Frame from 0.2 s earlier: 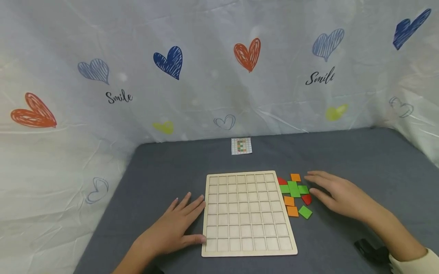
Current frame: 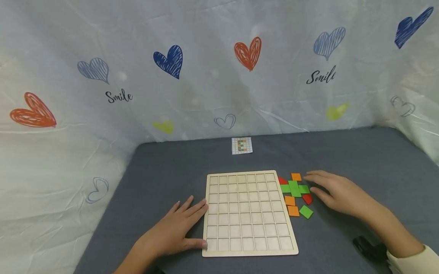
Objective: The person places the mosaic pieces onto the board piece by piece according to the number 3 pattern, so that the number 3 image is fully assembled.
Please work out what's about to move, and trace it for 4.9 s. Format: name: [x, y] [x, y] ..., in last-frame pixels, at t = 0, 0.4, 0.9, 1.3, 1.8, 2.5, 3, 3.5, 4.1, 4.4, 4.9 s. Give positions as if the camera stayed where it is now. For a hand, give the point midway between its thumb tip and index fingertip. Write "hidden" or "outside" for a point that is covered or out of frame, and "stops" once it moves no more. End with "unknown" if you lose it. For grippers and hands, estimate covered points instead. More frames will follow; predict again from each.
orange square tile: [296, 177] [296, 177] [296, 177] [295, 177] [293, 175] [285, 174] [272, 179] [262, 184] [256, 186] stops
right hand: [306, 185] [302, 182] [296, 181] [301, 179] [298, 173] [288, 176] [272, 181] [261, 186] [255, 190] stops

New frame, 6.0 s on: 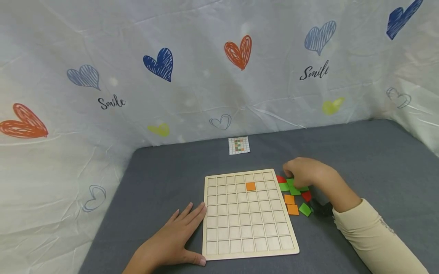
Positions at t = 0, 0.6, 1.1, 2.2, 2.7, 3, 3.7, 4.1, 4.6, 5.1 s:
green square tile: [292, 183] [289, 183] [290, 182] [289, 178] [274, 179] [266, 181] [252, 183] [246, 186] [242, 186] [241, 187]
right hand: [297, 178] [292, 181] [294, 178] [296, 175] [277, 181] [269, 183] [255, 188] [250, 189] [246, 190] [245, 190]

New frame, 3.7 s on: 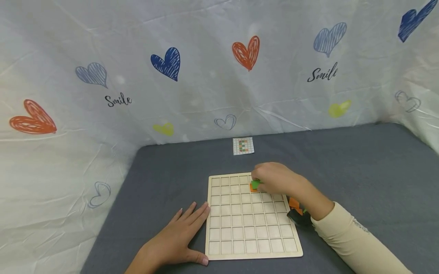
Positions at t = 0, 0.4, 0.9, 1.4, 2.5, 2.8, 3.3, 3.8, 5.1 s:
green square tile: [256, 184] [250, 187] [246, 187] stops
right hand: [260, 189] [254, 191] [250, 191] [249, 191] [275, 193] [298, 198] [314, 196] [316, 202] [315, 197]

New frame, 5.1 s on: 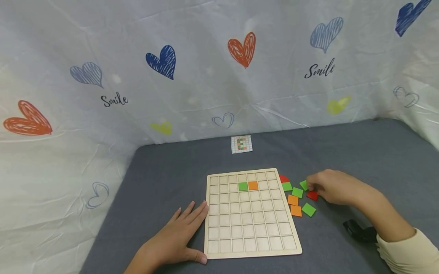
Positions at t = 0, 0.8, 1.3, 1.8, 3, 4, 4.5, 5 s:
red quarter-circle tile: [313, 196] [314, 195] [310, 193] [308, 194] [285, 188] [250, 186] [239, 187] [233, 188]
right hand: [313, 194] [315, 198] [309, 197] [306, 198] [290, 191] [255, 185] [244, 186] [236, 189]

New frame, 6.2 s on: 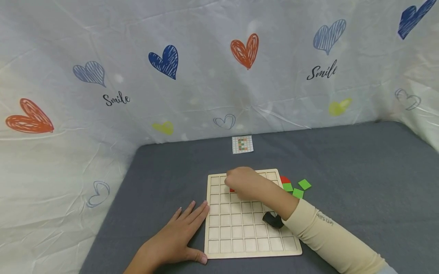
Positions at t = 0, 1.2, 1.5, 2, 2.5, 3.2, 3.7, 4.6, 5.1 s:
green square tile: [298, 193] [298, 193] [298, 193] [298, 193] [298, 194] [299, 195] [298, 197] [291, 200] [284, 197]
right hand: [235, 189] [234, 193] [235, 194] [253, 207] [287, 204] [298, 199] [297, 200] [290, 203] [282, 200]

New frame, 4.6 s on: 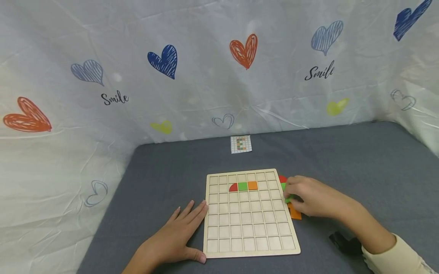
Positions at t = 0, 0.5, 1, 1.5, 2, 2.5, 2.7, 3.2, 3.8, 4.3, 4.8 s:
green square tile: [289, 199] [283, 196] [277, 195] [265, 195] [251, 196] [239, 199] [236, 200] [233, 198] stops
right hand: [288, 202] [281, 199] [276, 198] [263, 197] [250, 199] [239, 200] [238, 199] [233, 200] [232, 204] [241, 219] [271, 225]

